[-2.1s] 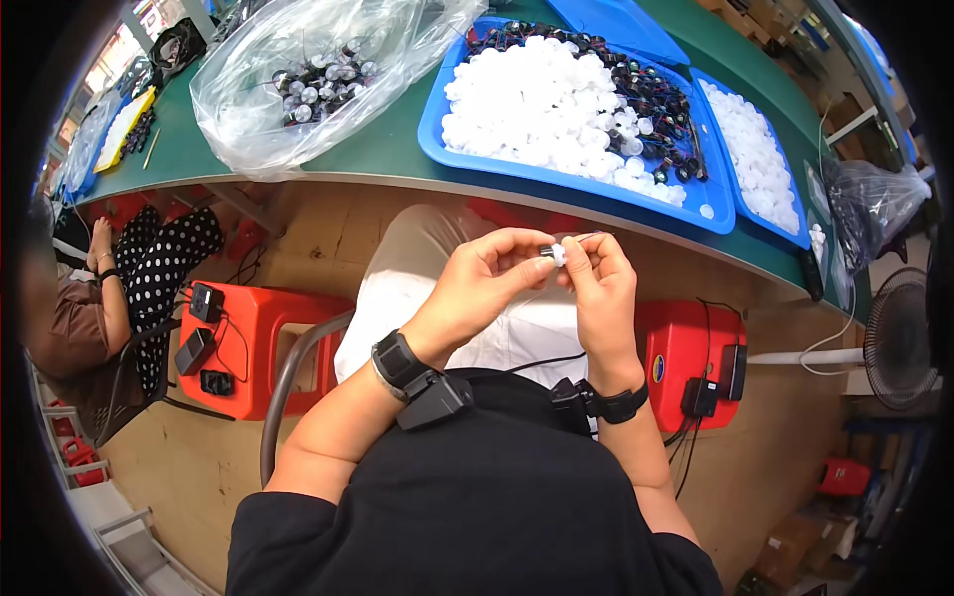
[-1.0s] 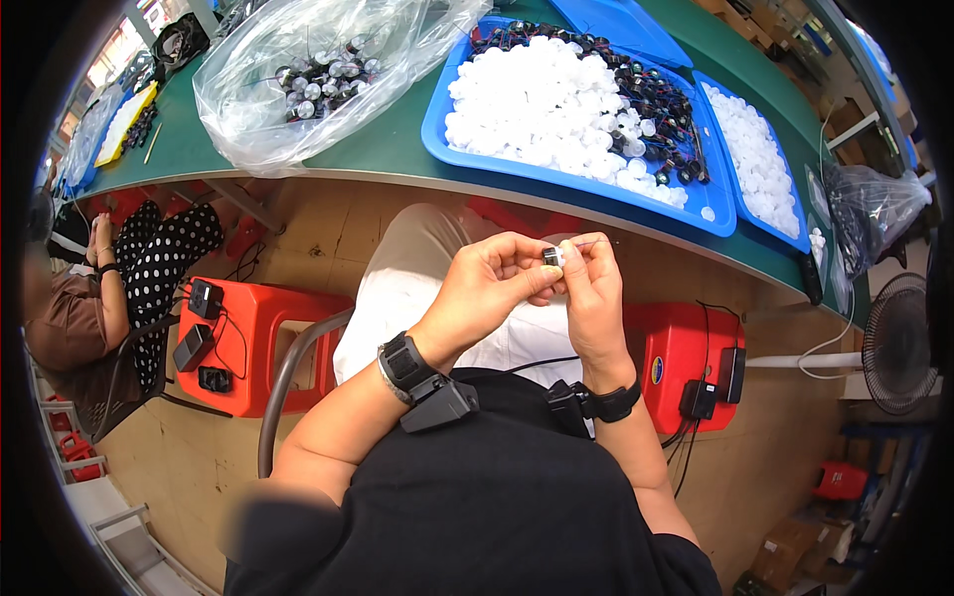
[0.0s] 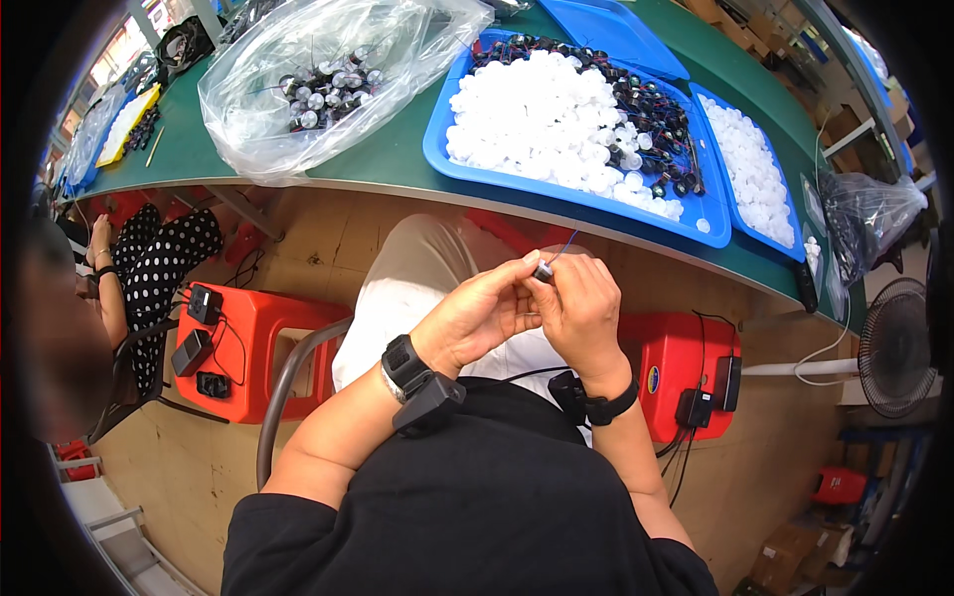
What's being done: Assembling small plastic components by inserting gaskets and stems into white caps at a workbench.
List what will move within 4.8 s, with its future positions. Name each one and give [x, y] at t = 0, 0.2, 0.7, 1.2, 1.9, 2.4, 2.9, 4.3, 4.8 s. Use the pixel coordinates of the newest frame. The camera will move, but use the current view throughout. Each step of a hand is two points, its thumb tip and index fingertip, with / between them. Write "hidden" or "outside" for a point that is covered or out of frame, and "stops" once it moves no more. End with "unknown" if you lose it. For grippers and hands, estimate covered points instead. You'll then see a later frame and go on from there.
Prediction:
black wired component: hidden hidden hidden hidden [683, 174] [614, 265] [602, 290] [605, 302] hidden
left hand: [523, 252]/[549, 265] [525, 252]/[550, 266] [364, 49]/[396, 50] [586, 178]/[594, 165] [595, 140]/[591, 138] [540, 245]/[555, 248] [527, 256]/[549, 249] [520, 247]/[547, 247] [521, 246]/[550, 251]
right hand: [529, 280]/[546, 266] [524, 286]/[542, 261] [660, 182]/[673, 178] [642, 193]/[659, 199] [696, 167]/[695, 163] [587, 258]/[588, 254] [573, 268]/[579, 266] [573, 277]/[580, 278] [569, 278]/[576, 281]

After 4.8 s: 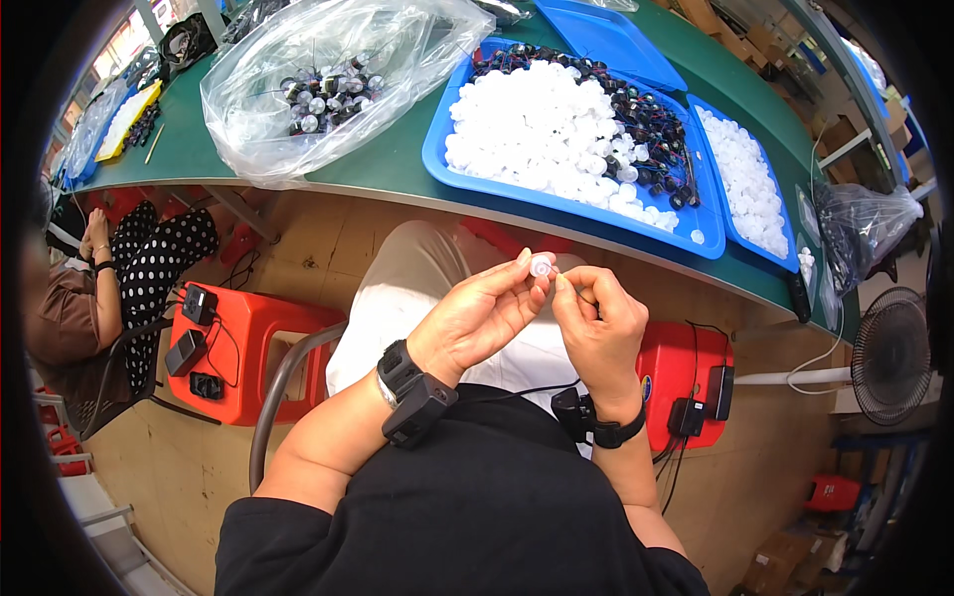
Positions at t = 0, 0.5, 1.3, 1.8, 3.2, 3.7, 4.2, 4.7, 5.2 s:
left hand: [518, 253]/[547, 258] [515, 251]/[542, 260] [523, 255]/[547, 269] [523, 255]/[545, 269] [524, 254]/[543, 268] [527, 262]/[543, 273] [538, 280]/[541, 265] stops

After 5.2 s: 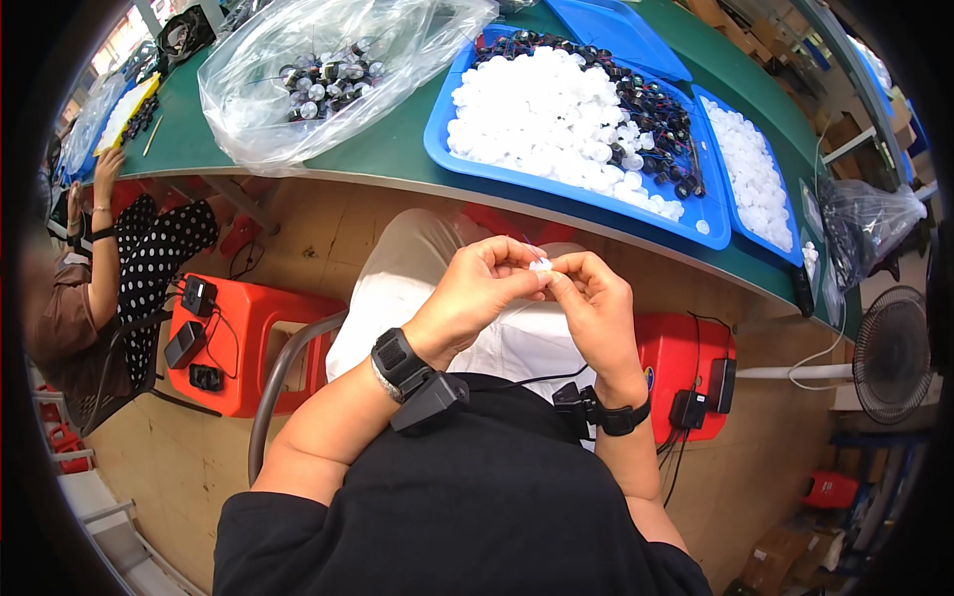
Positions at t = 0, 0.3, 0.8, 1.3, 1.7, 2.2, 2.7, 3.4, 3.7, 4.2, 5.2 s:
white plastic cap: [540, 267] [540, 268] [542, 279] [542, 274] [560, 266] [555, 262] [567, 257] [567, 267] [566, 260] [565, 264] [552, 254]
black wired component: hidden hidden hidden hidden [553, 272] [547, 265] [551, 260] [555, 267] [551, 261] [551, 266] [541, 253]
left hand: [543, 271]/[542, 261] [544, 273]/[543, 261] [555, 287]/[547, 270] [551, 282]/[543, 270] [538, 271]/[544, 262] [544, 268]/[550, 258] [554, 275]/[555, 250] [554, 283]/[555, 263] [554, 277]/[559, 256] [554, 281]/[553, 259] [538, 257]/[546, 258]
right hand: [554, 272]/[550, 272] [551, 280]/[550, 272] [552, 267]/[558, 275] [551, 268]/[551, 263] [570, 257]/[570, 260] [566, 258]/[565, 258] [574, 250]/[567, 258] [571, 260]/[572, 270] [574, 255]/[566, 261] [570, 256]/[565, 260] [559, 261]/[557, 250]

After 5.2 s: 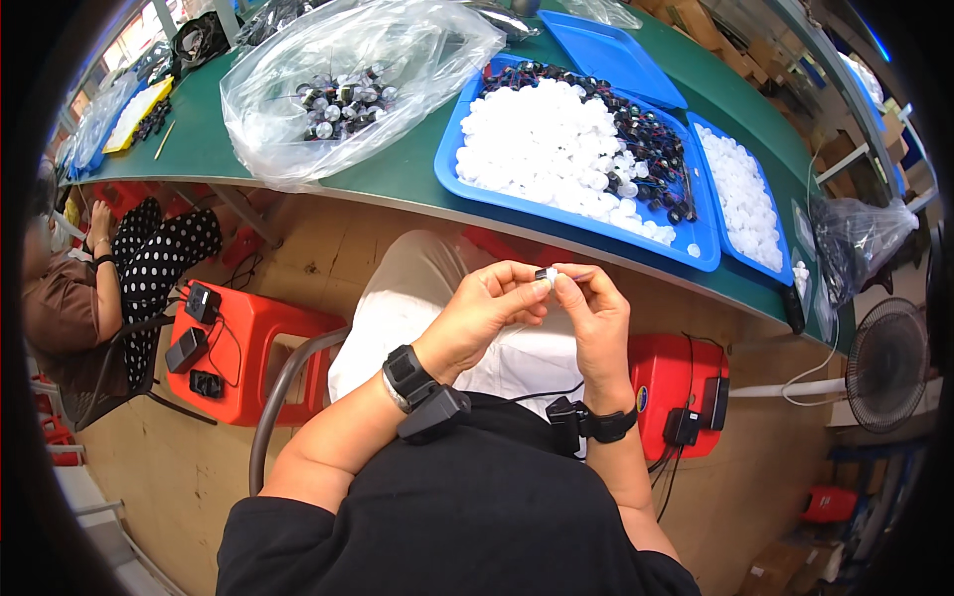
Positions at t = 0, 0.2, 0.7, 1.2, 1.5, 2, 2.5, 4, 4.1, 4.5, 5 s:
black wired component: [541, 274] [544, 284] [546, 282] [544, 285] [544, 296] hidden hidden hidden hidden hidden hidden
left hand: [538, 278]/[545, 279] [548, 294]/[548, 284] [550, 298]/[550, 286] [526, 269]/[551, 282] [531, 272]/[556, 286] [370, 74]/[411, 74] [544, 175]/[542, 158] [526, 270]/[541, 267] [526, 269]/[540, 267] [517, 263]/[527, 260] [520, 265]/[531, 256]
right hand: [558, 282]/[556, 272] [558, 292]/[555, 282] [558, 286]/[554, 282] [531, 295]/[546, 260] [532, 301]/[553, 290] [661, 203]/[668, 196] [660, 200]/[670, 198] [566, 281]/[567, 280] [569, 280]/[571, 279] [562, 289]/[566, 288] [560, 287]/[564, 287]

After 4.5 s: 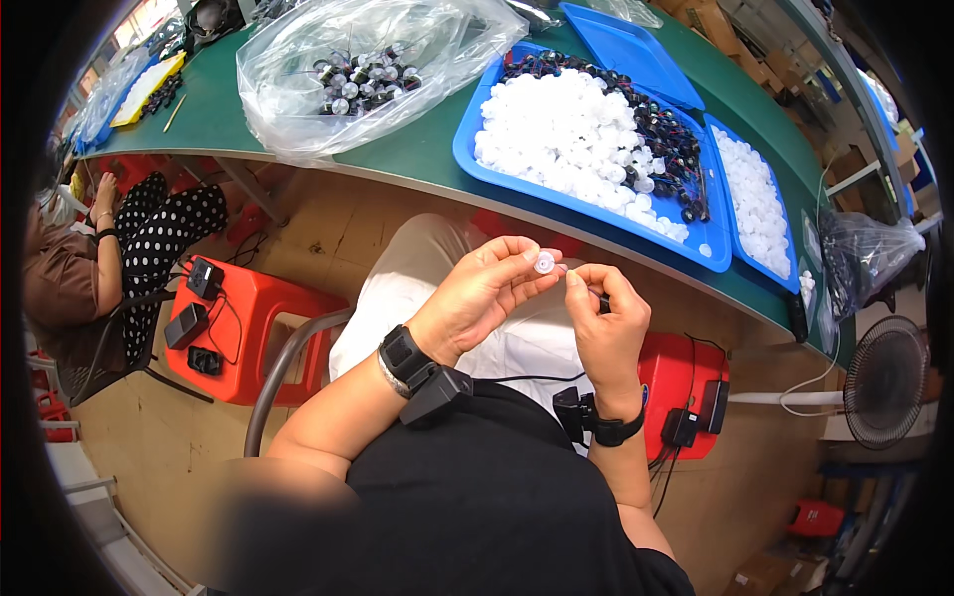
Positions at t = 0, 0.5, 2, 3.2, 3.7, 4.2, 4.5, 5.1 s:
white plastic cap: [544, 262] [545, 263] [546, 269] [553, 271] [554, 272] [547, 272] [550, 287] [551, 284]
black wired component: [604, 302] [601, 302] [584, 290] [580, 288] [577, 281] hidden hidden hidden
left hand: [531, 251]/[541, 248] [533, 253]/[545, 244] [537, 260]/[542, 246] [548, 269]/[550, 244] [556, 275]/[553, 235] [551, 281]/[539, 221] [556, 296]/[556, 231] [561, 292]/[558, 243]

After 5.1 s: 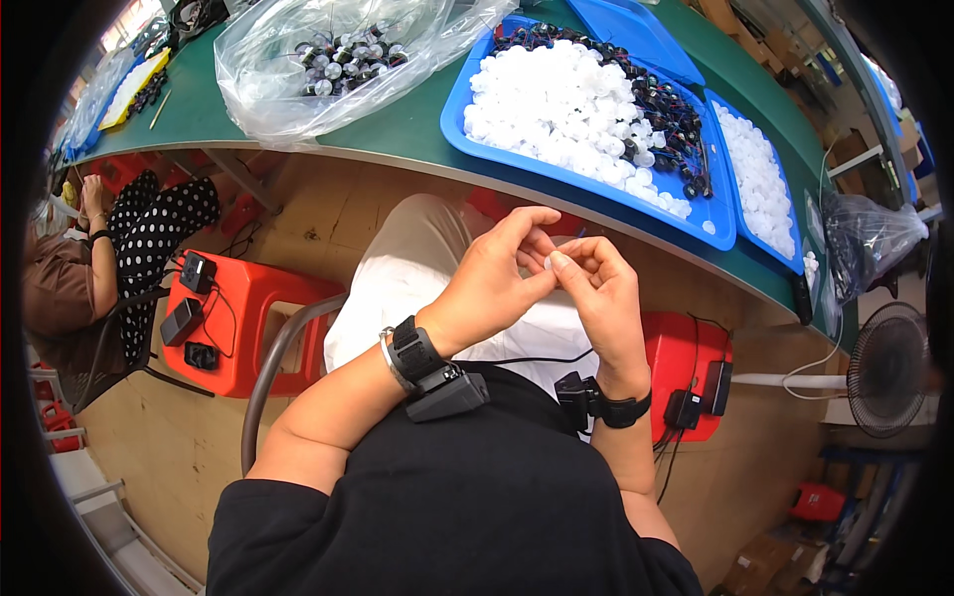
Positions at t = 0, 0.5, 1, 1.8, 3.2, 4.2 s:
white plastic cap: [549, 264] [568, 257] [575, 247] [576, 250] [367, 9] hidden
black wired component: hidden [556, 249] [563, 248] [564, 251] [358, 18] hidden
left hand: [559, 271]/[556, 220] [542, 234]/[565, 262] [563, 261]/[564, 239] [566, 264]/[567, 250] [378, 13]/[370, 8] [556, 103]/[559, 76]
right hand: [561, 257]/[559, 254] [579, 246]/[580, 249] [585, 237]/[575, 245] [581, 239]/[577, 248] [676, 167]/[678, 154] [721, 157]/[721, 143]

